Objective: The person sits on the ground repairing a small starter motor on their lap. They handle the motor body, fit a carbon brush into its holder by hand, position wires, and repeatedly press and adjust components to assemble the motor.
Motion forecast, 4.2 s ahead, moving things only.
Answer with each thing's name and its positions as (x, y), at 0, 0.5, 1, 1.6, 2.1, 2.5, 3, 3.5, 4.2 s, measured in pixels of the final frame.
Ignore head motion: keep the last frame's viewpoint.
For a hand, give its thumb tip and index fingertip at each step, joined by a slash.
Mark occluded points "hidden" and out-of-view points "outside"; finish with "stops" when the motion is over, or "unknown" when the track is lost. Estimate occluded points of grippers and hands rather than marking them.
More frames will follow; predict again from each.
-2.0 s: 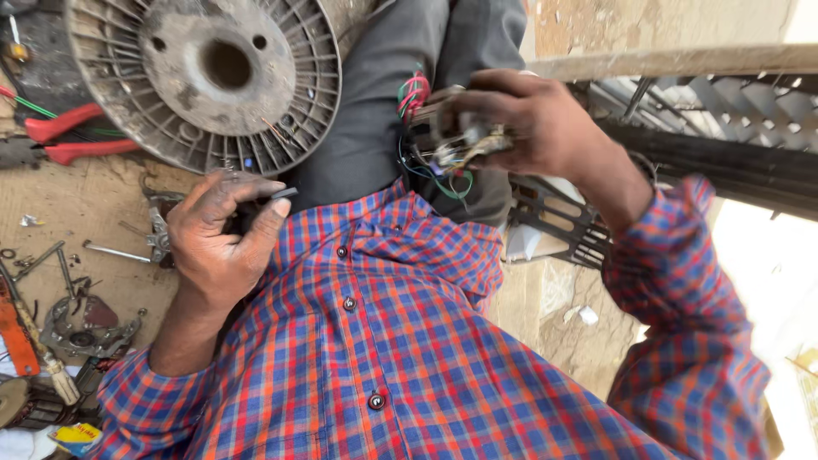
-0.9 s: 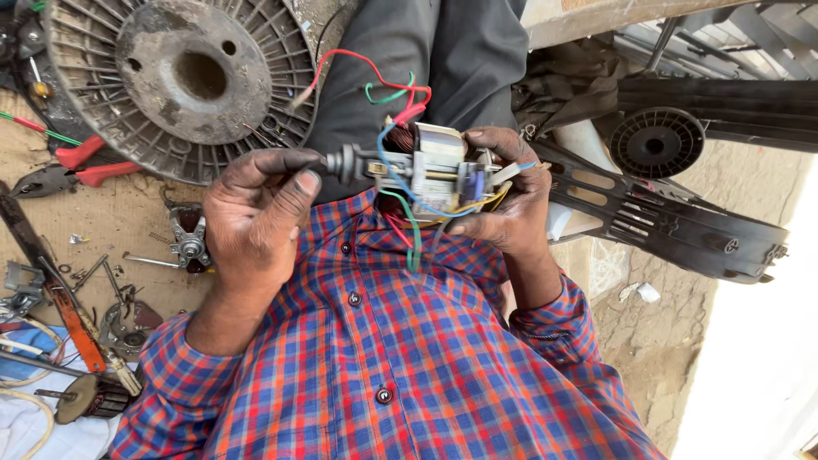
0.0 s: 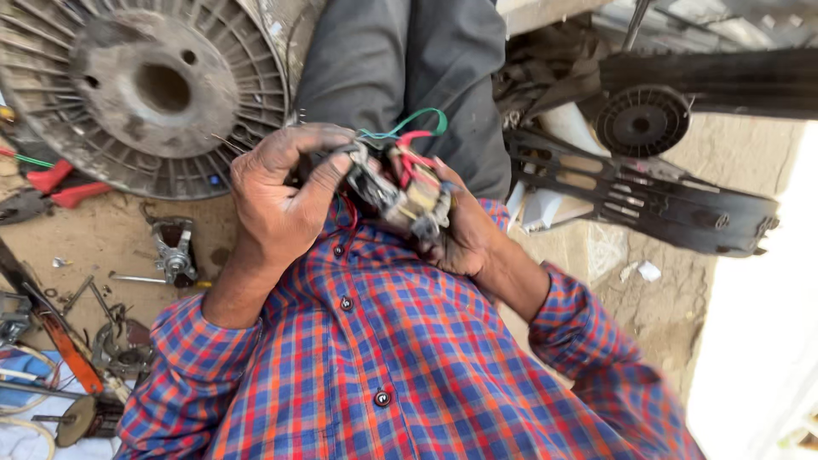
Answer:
small electric motor with coloured wires: (399, 189) (397, 168) (425, 155) (425, 143) (426, 147) (432, 141) (409, 138) (406, 148) (419, 150)
left hand: (347, 150)/(342, 139) (330, 151)/(322, 139) (372, 136)/(367, 122) (395, 159)/(400, 140) (393, 158)/(392, 147) (380, 152)/(392, 133) (356, 143)/(365, 120) (372, 160)/(378, 138) (393, 167)/(380, 138)
right hand: (440, 151)/(386, 179) (458, 144)/(432, 202) (443, 193)/(464, 114) (415, 183)/(419, 104) (413, 188)/(417, 109) (416, 181)/(427, 131) (396, 161)/(390, 139) (396, 176)/(397, 133) (424, 154)/(435, 135)

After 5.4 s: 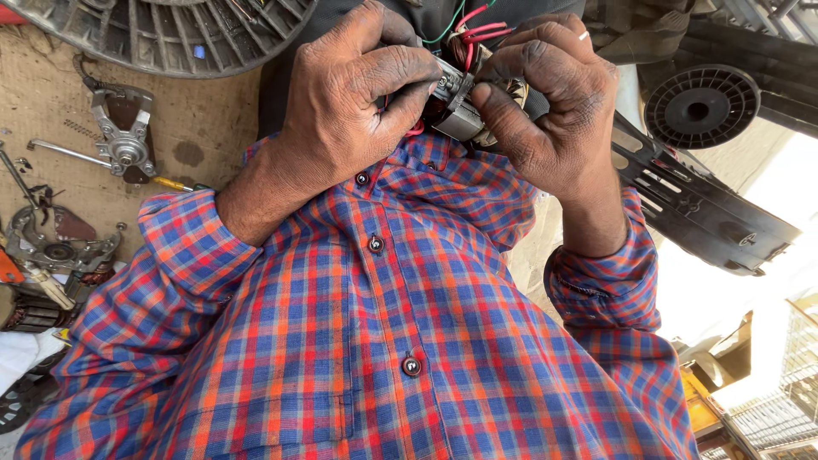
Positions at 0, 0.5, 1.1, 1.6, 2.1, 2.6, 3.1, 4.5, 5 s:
small electric motor with coloured wires: (468, 100) (464, 103) (452, 97) (440, 93) (437, 91) (433, 86) (421, 82) (425, 67) (433, 69)
left hand: (429, 85)/(430, 69) (428, 87)/(430, 70) (426, 92)/(426, 71) (432, 95)/(427, 72) (420, 86)/(419, 65) (409, 81)/(409, 66) (412, 94)/(408, 72) outside outside
right hand: (480, 94)/(490, 80) (477, 93)/(486, 80) (456, 96)/(461, 77) (442, 90)/(452, 68) (443, 107)/(443, 74) (440, 121)/(426, 81) (427, 108)/(438, 98) (424, 87)/(431, 68) (438, 97)/(441, 74)

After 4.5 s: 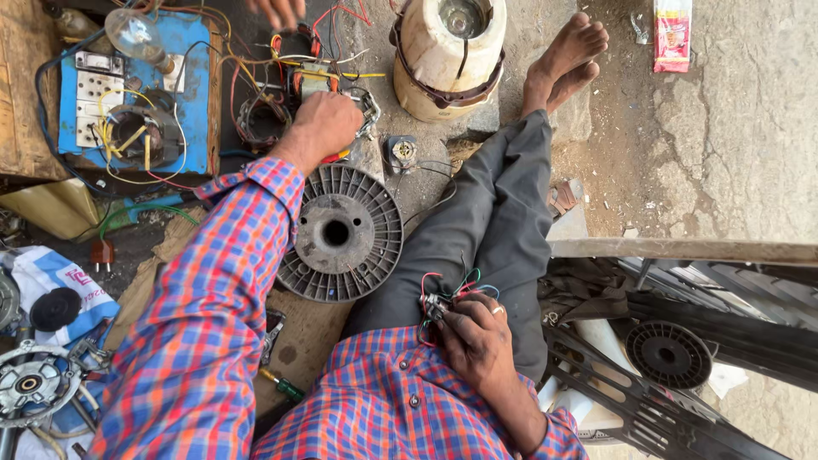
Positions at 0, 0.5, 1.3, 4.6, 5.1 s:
small electric motor with coloured wires: (441, 312) (446, 313) (444, 346) (441, 337) (443, 338)
left hand: (354, 118)/(351, 122) (417, 234)/(417, 219) (271, 369)/(266, 363) unknown
right hand: (441, 323)/(444, 312) (450, 329)/(450, 315) (459, 340)/(452, 336) (450, 330)/(444, 324) (453, 333)/(446, 323)

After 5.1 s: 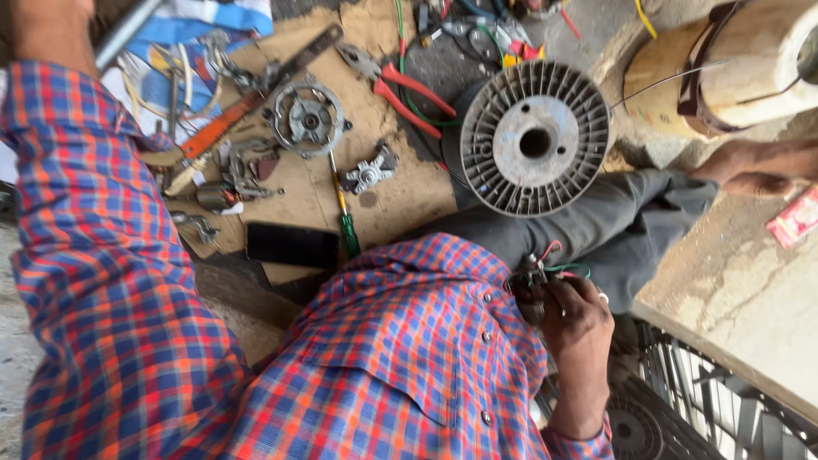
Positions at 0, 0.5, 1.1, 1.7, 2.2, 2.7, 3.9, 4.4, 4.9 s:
small electric motor with coloured wires: (533, 291) (534, 289) (537, 295) (538, 293) (538, 289) (536, 283) (552, 297) (559, 309) (559, 309)
round aluminium motor end cover: (308, 119) (308, 119) (304, 112) (293, 87) hidden hidden outside hidden hidden
right hand: (546, 294)/(548, 284) (547, 292)/(550, 286) (548, 298)/(552, 290) (549, 295)/(554, 290) (552, 293)/(555, 284) (549, 288)/(551, 280) (561, 297)/(566, 283) (569, 288)/(574, 284) (560, 289)/(572, 283)

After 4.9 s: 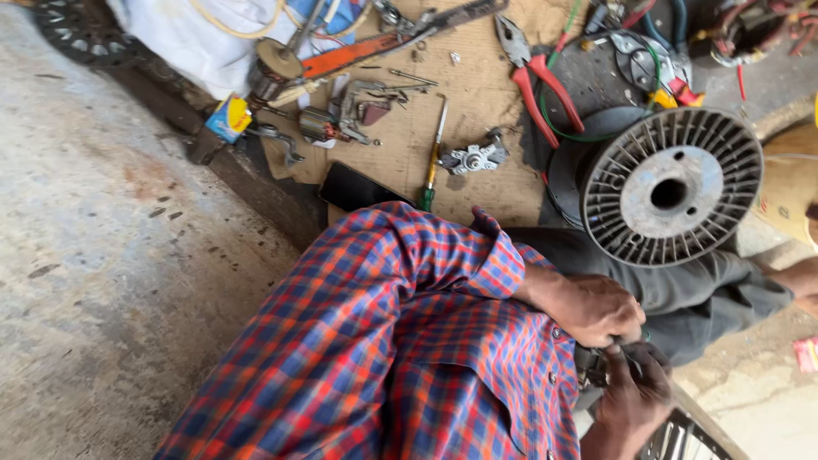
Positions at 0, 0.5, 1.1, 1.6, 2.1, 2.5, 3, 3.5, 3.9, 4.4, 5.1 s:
small electric motor with coloured wires: (601, 368) (594, 355) (599, 350) (631, 339) (620, 335) (613, 334) (613, 330) (624, 347) (616, 338) (614, 324) (597, 300)
left hand: (607, 348)/(610, 336) (605, 341)/(612, 337) (598, 336)/(606, 336) (623, 327)/(632, 327) (593, 301)/(624, 306) (613, 300)/(627, 315) (604, 312)/(599, 304) (622, 337)/(636, 343) (621, 316)/(634, 318) (614, 306)/(622, 305) (597, 272)/(596, 272)
right hand: (611, 350)/(625, 349) (610, 350)/(623, 349) (617, 346)/(627, 345) (623, 348)/(648, 340) (601, 343)/(631, 332) (595, 336)/(622, 328) (599, 337)/(621, 330) (604, 337)/(625, 334) (615, 337)/(624, 340) (605, 324)/(621, 322) (604, 316)/(619, 311)

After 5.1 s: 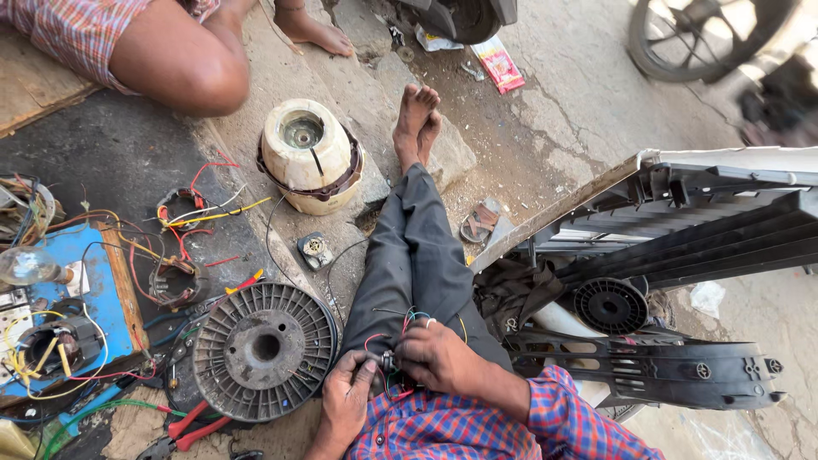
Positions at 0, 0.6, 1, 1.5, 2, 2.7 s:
small electric motor with coloured wires: (397, 368) (403, 371) (404, 367) (412, 363) (411, 355) (421, 349)
left hand: (375, 362)/(377, 359) (371, 368)/(374, 359) (364, 381)/(369, 374) (401, 368)/(397, 355) (387, 354)/(391, 345) (391, 345)/(393, 338)
right hand: (407, 372)/(400, 358) (420, 401)/(390, 361) (431, 399)/(402, 356) (424, 397)/(401, 350) (413, 382)/(405, 330) (401, 341)/(396, 335)

